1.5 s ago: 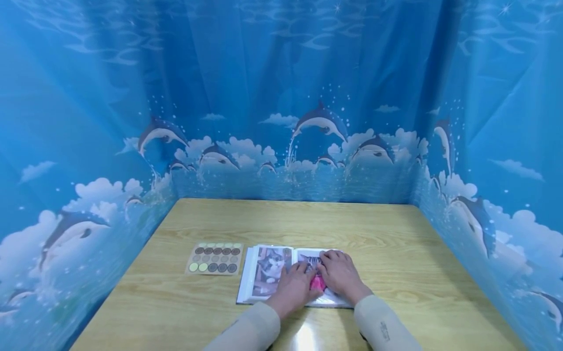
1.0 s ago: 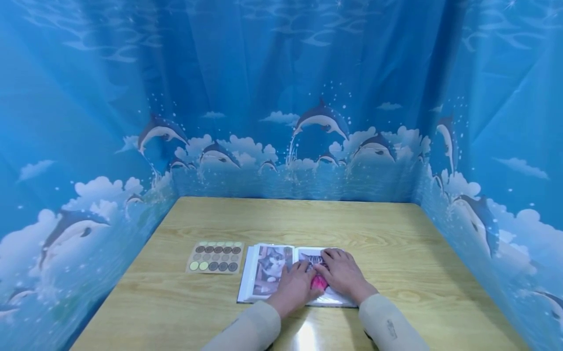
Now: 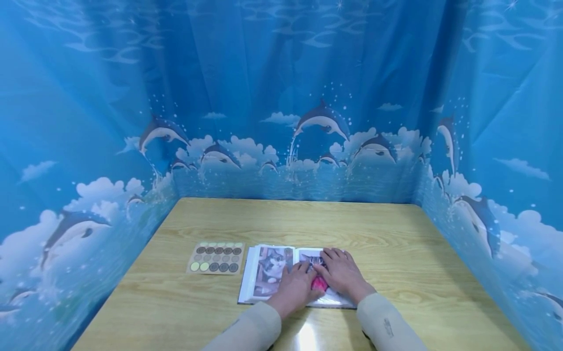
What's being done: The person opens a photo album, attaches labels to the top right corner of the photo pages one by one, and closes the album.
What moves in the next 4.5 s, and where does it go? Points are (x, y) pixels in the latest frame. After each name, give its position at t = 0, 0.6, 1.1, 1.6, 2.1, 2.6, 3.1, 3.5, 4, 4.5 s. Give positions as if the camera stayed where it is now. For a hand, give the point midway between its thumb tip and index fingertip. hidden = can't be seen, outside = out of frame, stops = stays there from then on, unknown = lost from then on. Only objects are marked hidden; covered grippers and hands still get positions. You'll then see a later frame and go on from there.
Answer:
right hand: (317, 259) (321, 262) (321, 262) (319, 260) (319, 259) (337, 263) (344, 265) (342, 266) (339, 270) (338, 273)

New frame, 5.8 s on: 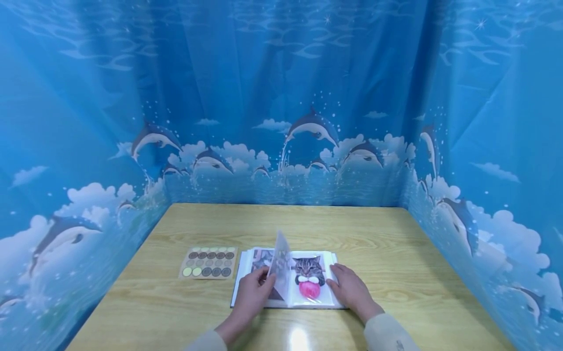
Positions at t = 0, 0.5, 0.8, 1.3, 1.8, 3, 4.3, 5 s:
left hand: (274, 274) (261, 278) (256, 280) (251, 287) (248, 291) (237, 293) (196, 258) (191, 264)

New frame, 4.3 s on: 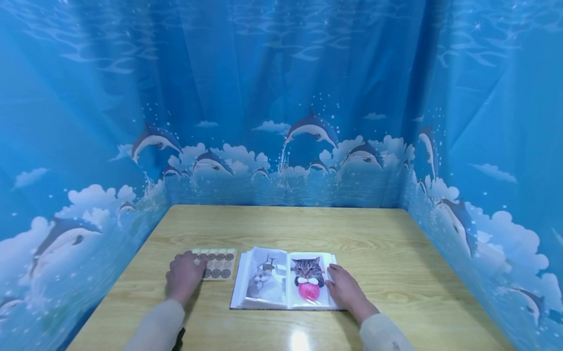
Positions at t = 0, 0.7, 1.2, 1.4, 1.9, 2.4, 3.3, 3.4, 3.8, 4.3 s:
sheet of round stickers: (209, 264) (209, 264) (210, 263) (212, 260) (214, 251) (219, 238) (263, 240) (267, 240) (280, 244) (284, 247)
round dark sticker: (207, 273) (207, 273) (207, 273) (207, 271) (210, 261) (219, 248) (263, 249) (266, 250) (278, 254) (282, 260)
left hand: (196, 259) (191, 265) (191, 261) (191, 253) (195, 239) (201, 229) (244, 230) (248, 230) (261, 233) (265, 239)
right hand: (327, 276) (327, 275) (327, 275) (327, 275) (327, 275) (327, 271) (314, 258) (313, 256) (307, 253) (308, 256)

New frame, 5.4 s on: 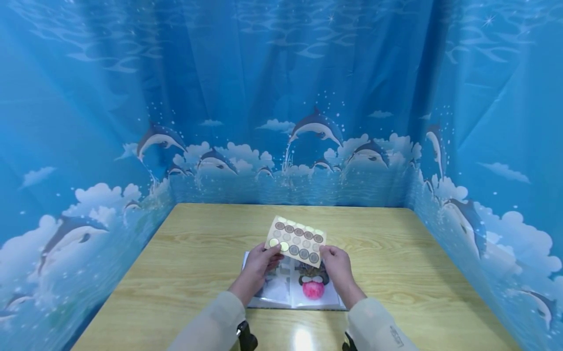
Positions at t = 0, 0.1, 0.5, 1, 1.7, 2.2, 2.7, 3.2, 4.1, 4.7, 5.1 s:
sheet of round stickers: (296, 242) (296, 238) (294, 240) (287, 243) (289, 240) (288, 242) stops
left hand: (280, 246) (280, 245) (285, 249) (283, 249) (288, 253) (290, 254) (294, 255) stops
right hand: (321, 248) (322, 248) (319, 248) (320, 246) (295, 253) (291, 254) stops

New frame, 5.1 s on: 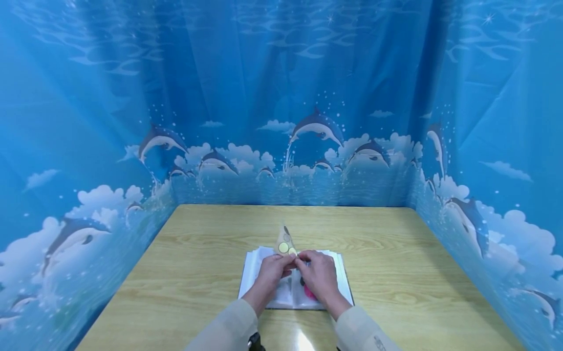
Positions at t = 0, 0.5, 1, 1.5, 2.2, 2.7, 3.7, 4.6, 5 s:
sheet of round stickers: (288, 245) (289, 244) (290, 244) (289, 249) (276, 244) (258, 239) (220, 250) stops
round dark sticker: hidden (298, 256) (301, 256) (305, 254) (313, 258) (313, 260) stops
left hand: (295, 257) (294, 255) (292, 253) (288, 251) (273, 246) (256, 240) (211, 253) (228, 248) (254, 251)
right hand: (295, 258) (297, 257) (300, 257) (305, 253) (314, 259) (316, 262) stops

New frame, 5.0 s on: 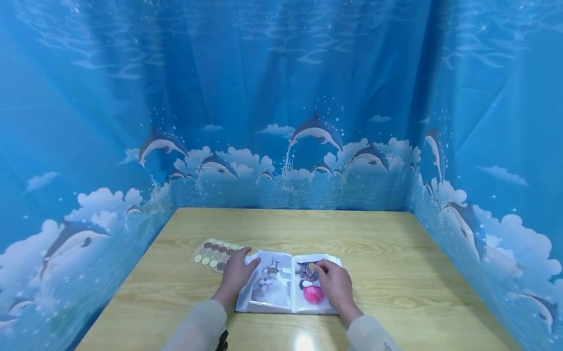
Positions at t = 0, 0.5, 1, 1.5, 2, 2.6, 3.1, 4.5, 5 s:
round dark sticker: (312, 266) (313, 266) (312, 265) (307, 260) (296, 254) (290, 254) (287, 256) hidden hidden
left hand: (253, 254) (274, 264) (284, 280) unknown
right hand: (314, 268) (314, 268) (313, 266) (307, 260) (296, 253) (290, 253) (287, 256) (282, 263) (281, 267)

